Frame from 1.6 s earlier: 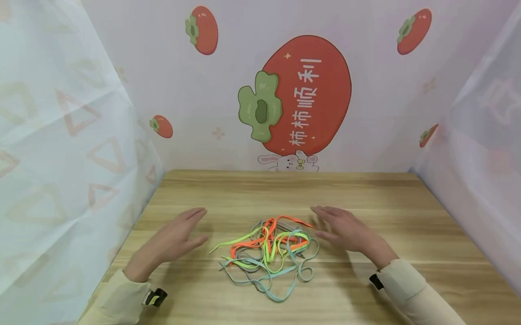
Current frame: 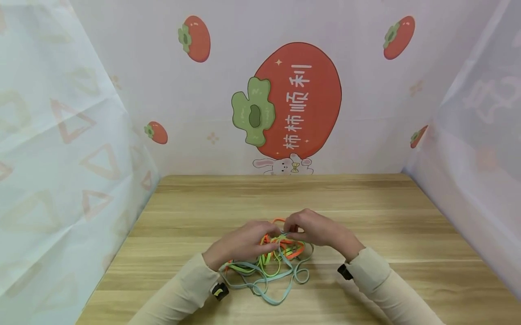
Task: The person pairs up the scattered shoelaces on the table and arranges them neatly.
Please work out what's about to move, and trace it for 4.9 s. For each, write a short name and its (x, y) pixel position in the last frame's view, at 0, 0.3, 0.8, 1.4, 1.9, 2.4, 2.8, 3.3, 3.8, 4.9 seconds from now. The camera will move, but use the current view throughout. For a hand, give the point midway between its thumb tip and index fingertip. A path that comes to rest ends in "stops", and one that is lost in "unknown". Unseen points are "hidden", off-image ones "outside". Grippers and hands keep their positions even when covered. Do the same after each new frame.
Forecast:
light blue shoelace: (282, 237) (281, 239) (280, 236) (278, 236) (277, 237) (275, 240) (272, 242) (268, 243) (266, 242) (264, 240)
left hand: (277, 244) (280, 245) (276, 242) (265, 246) (260, 250) (252, 254) (244, 257) (235, 256) (226, 257) (206, 254)
right hand: (283, 241) (280, 241) (281, 239) (286, 239) (289, 240) (293, 241) (295, 243) (297, 243) (301, 241) (316, 240)

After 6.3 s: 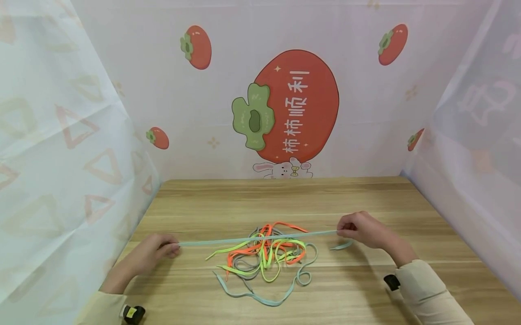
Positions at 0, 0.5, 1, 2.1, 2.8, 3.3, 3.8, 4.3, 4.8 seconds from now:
light blue shoelace: (260, 238) (260, 235) (264, 234) (269, 219) stops
left hand: (175, 251) (170, 247) (166, 245) (166, 229) (175, 222) (177, 224) (173, 225) (178, 234) (221, 252)
right hand: (335, 236) (343, 233) (354, 232) (364, 216) (360, 212) (356, 214) (365, 214) (347, 220) (319, 240)

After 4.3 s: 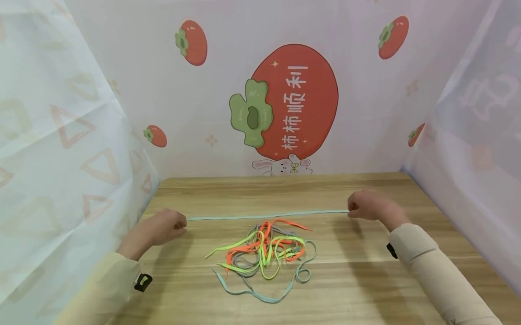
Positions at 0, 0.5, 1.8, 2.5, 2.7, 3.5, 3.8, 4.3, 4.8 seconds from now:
light blue shoelace: (282, 298) (282, 298) (281, 299) (276, 292) (275, 292) (272, 288) (272, 287) (273, 285) (274, 282)
left hand: (177, 233) (220, 251) (271, 306) (270, 296) (268, 296) (257, 295) (253, 295) (246, 294) (239, 292)
right hand: (347, 217) (318, 237) (286, 299) (277, 299) (277, 298) (285, 294) (289, 293) (297, 291) (306, 286)

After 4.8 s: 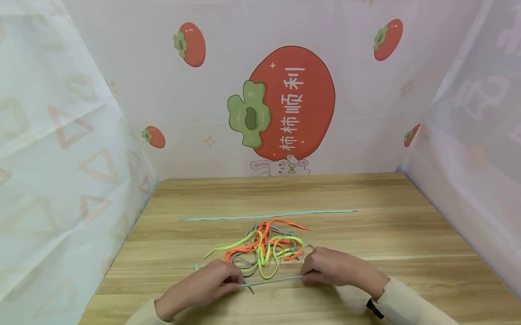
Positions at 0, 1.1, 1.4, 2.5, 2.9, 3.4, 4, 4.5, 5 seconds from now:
light blue shoelace: (272, 281) (271, 276) (272, 276) (273, 272) (268, 268) (264, 263) (260, 259) (262, 251) (266, 240)
left hand: (237, 291) (221, 289) (217, 288) (199, 286) (180, 280) (162, 274) (157, 268) (151, 263) (152, 252)
right hand: (303, 285) (321, 279) (324, 278) (341, 274) (345, 271) (348, 267) (360, 258) (371, 250) (372, 237)

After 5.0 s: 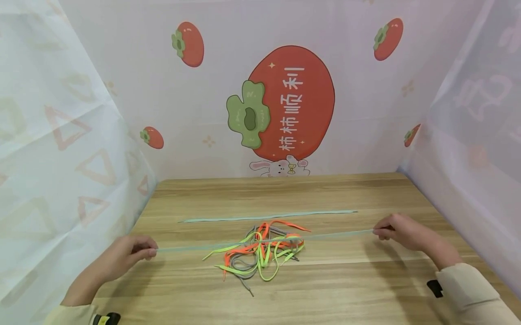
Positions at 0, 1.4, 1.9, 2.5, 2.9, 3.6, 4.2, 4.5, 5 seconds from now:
light blue shoelace: (265, 241) (265, 213) stops
neon orange shoelace: (265, 235) (265, 235) (265, 235) (265, 235) (265, 235) (265, 235) (280, 239) (275, 245) (274, 247)
left hand: (150, 254) (171, 221) (175, 220) (166, 221) (185, 222) (235, 229) (262, 249) (273, 252) (273, 253)
right hand: (373, 238) (350, 210) (348, 211) (347, 211) (324, 218) (292, 235) (282, 243) (276, 251) (273, 255)

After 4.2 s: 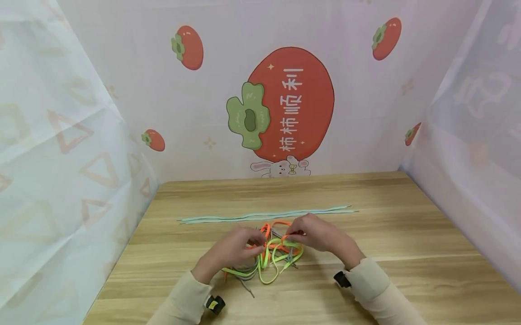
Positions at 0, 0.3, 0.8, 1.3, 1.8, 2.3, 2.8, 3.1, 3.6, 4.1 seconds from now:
neon orange shoelace: (281, 239) (276, 245) (275, 248) (274, 245) (269, 239) (265, 233) (261, 231) (262, 228) (262, 224) (261, 222)
left hand: (262, 249) (273, 252) (273, 253) (262, 252) (247, 241) (233, 238) (222, 236) (218, 235) (212, 232) (206, 233)
right hand: (283, 243) (276, 251) (274, 256) (279, 252) (286, 247) (294, 241) (295, 238) (299, 232) (307, 225) (314, 220)

